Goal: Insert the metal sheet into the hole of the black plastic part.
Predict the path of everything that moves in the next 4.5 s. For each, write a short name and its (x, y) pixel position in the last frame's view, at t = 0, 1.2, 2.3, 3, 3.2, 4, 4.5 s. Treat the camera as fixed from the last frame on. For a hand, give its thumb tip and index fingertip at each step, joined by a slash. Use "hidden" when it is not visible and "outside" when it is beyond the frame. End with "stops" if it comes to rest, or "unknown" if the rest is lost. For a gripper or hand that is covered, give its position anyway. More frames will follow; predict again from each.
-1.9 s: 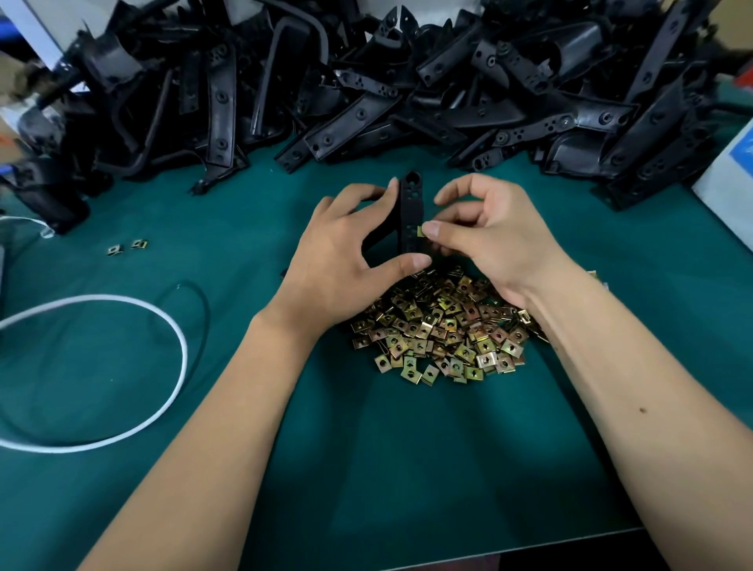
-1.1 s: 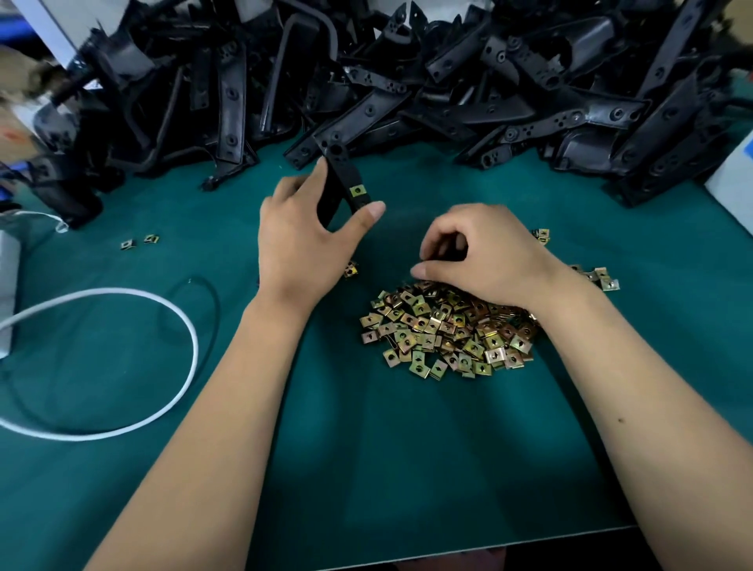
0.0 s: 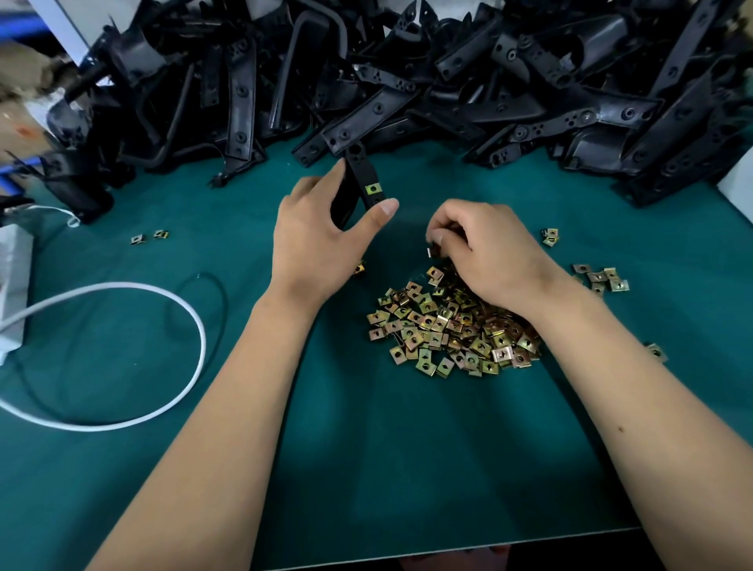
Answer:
black plastic bracket: (358, 184) (423, 215) (437, 215) (440, 223) (444, 221) (532, 182) outside
brass-colored metal clip: (373, 188) (429, 228) (444, 230) (447, 236) (450, 233) hidden hidden
brass-colored metal clip: (431, 251) (448, 196) (460, 191) (447, 198) (450, 196) (551, 172) hidden
left hand: (390, 197)/(359, 181) (441, 255)/(412, 169) (453, 254)/(424, 172) (457, 262)/(431, 179) (463, 261)/(431, 174) (535, 238)/(514, 149) outside
right hand: (436, 231)/(426, 240) (450, 203)/(444, 191) (467, 193)/(470, 185) (452, 200)/(464, 192) (461, 193)/(462, 188) (531, 167)/(519, 179) outside

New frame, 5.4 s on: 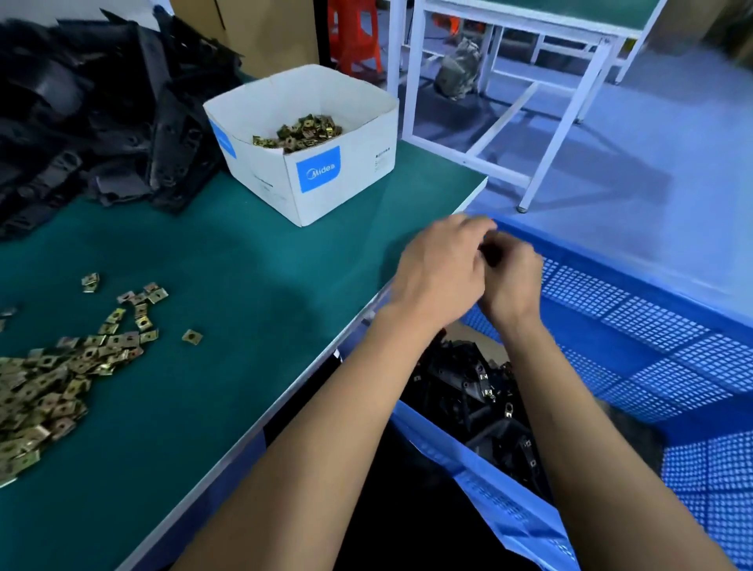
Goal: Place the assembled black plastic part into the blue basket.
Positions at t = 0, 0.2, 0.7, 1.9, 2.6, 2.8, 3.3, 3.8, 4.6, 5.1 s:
left hand: (466, 252)/(488, 231) (366, 185)/(387, 169) outside outside outside outside outside outside outside outside
right hand: (475, 254)/(464, 259) (371, 206)/(360, 211) (41, 268)/(39, 228) outside outside outside outside outside outside outside

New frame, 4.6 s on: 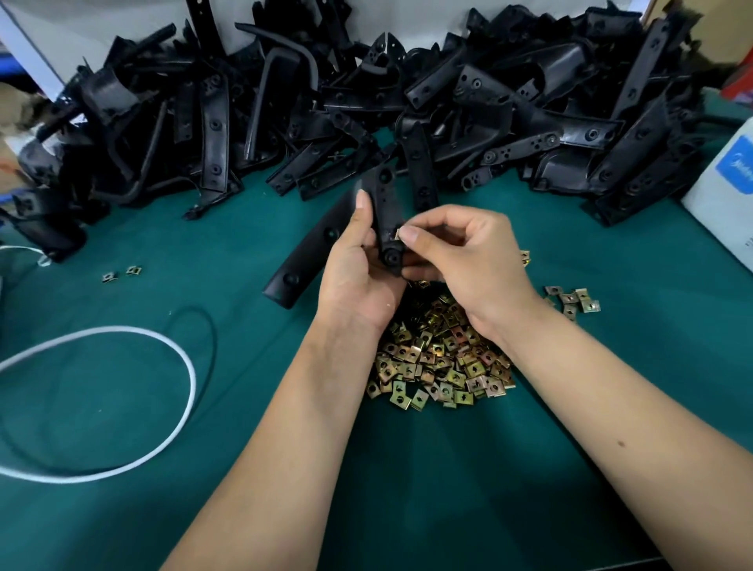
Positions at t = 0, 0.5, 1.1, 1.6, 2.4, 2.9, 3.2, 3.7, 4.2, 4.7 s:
black plastic bracket: (351, 215) (349, 221) (355, 220) (324, 217) (325, 218) (328, 217) (346, 212) (359, 215) (364, 216) (367, 217)
brass-colored metal clip: (399, 234) (400, 238) (394, 240) (364, 234) (365, 236) (371, 238) (387, 240) (398, 244) stops
brass-colored metal clip: hidden hidden hidden hidden (430, 254) (434, 257) (433, 212) (436, 204) (427, 207) (425, 209)
left hand: (375, 193)/(407, 205) (374, 197)/(404, 215) (380, 201)/(402, 204) (348, 197)/(359, 195) (356, 200)/(359, 201) (363, 201)/(365, 206) (382, 202)/(388, 211) (396, 207)/(403, 212) (402, 209)/(409, 216) (405, 207)/(414, 213)
right hand: (403, 234)/(403, 232) (405, 239)/(401, 231) (399, 232)/(412, 215) (437, 248)/(439, 231) (443, 248)/(432, 248) (432, 256)/(437, 248) (436, 206)/(435, 219) (440, 206)/(440, 209) (435, 211)/(444, 198) (430, 214)/(443, 199)

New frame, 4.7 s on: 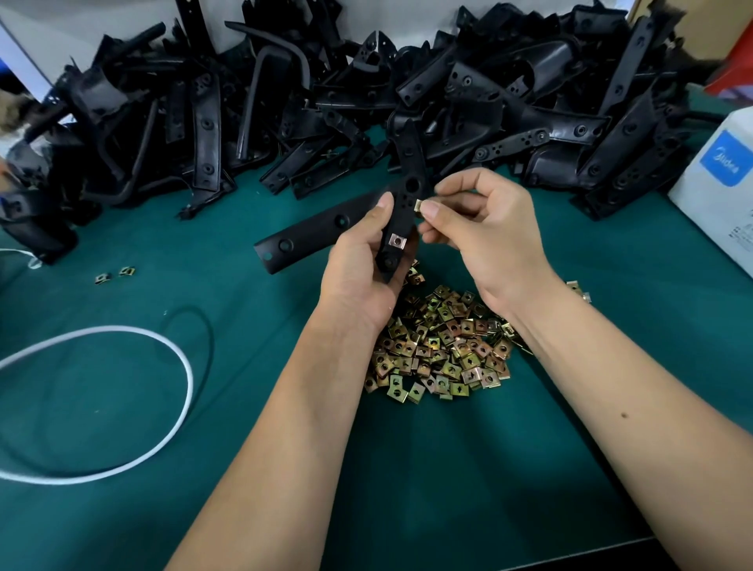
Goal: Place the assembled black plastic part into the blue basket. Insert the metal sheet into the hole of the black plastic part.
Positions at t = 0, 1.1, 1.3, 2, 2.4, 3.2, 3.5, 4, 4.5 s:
black plastic bracket: (361, 213) (340, 211) (345, 211) (365, 216) (369, 212) outside outside outside hidden
brass-colored metal clip: (398, 241) (387, 220) (389, 224) (404, 232) (414, 235) hidden hidden hidden hidden
brass-colored metal clip: (419, 205) (376, 179) (385, 181) (409, 191) (416, 194) hidden hidden hidden hidden
left hand: (398, 203)/(408, 209) (365, 185)/(404, 208) (369, 185)/(416, 215) (392, 200)/(414, 213) (403, 203)/(405, 208) outside outside outside outside
right hand: (424, 210)/(436, 195) (399, 222)/(398, 232) (397, 228)/(393, 237) (410, 232)/(417, 250) (425, 193)/(416, 207) outside outside outside outside

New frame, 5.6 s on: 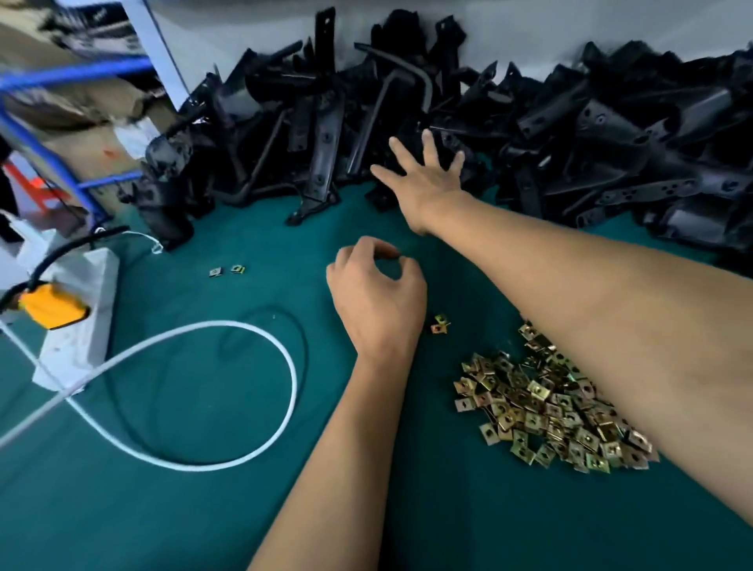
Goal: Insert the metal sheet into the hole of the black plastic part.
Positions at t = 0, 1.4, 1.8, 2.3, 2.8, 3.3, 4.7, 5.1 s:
black plastic bracket: (528, 194) (528, 194) (528, 194) (451, 233) (380, 189) (391, 220) (446, 281) (449, 286)
tangled bunch of black plastic brackets: (406, 165) (394, 169) (364, 215) (368, 227) stops
left hand: (397, 260)/(393, 252) (422, 227)/(398, 173) (356, 259)/(332, 208) (466, 281)/(459, 233) (393, 211)/(397, 204) (412, 249)/(417, 215) (489, 313)/(485, 240) (512, 312)/(500, 248)
right hand: (436, 213)/(373, 167) (452, 168)/(456, 181) (426, 181)/(421, 183) (508, 303)/(510, 308) (399, 328)/(409, 303) (464, 312)/(475, 307) (535, 279)/(533, 308) (530, 284)/(527, 310)

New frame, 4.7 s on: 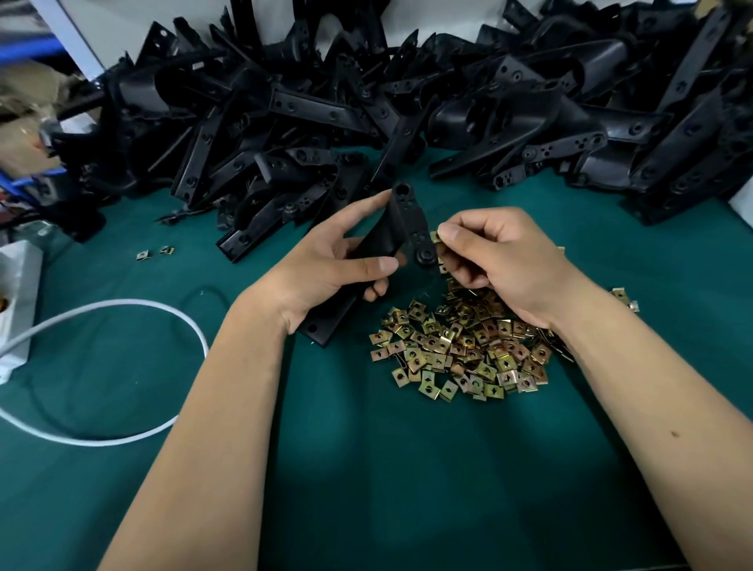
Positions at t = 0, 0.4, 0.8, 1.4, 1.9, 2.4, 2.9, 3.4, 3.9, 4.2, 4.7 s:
black plastic bracket: (376, 245) (379, 250) (369, 229) (296, 208) (382, 240) (395, 250) (400, 253) (406, 257) stops
brass-colored metal clip: (435, 237) (434, 243) (415, 227) (295, 149) (417, 214) (440, 245) (447, 255) (453, 264) stops
brass-colored metal clip: hidden hidden hidden hidden (462, 213) (449, 225) (456, 220) (452, 224) (457, 221) stops
left hand: (396, 267)/(396, 198) (414, 263)/(408, 204) (406, 236)/(389, 178) (279, 165)/(281, 142) (402, 235)/(398, 191) (423, 258)/(419, 202) (431, 265)/(427, 207) (439, 273)/(441, 212) stops
right hand: (442, 232)/(439, 259) (438, 236)/(435, 261) (424, 217)/(430, 262) (325, 283)/(332, 278) (469, 218)/(456, 207) (452, 227)/(442, 214) (462, 205)/(456, 231) (457, 209)/(463, 236) (459, 212)/(463, 239) (464, 208)/(461, 233) (463, 210)/(470, 237)

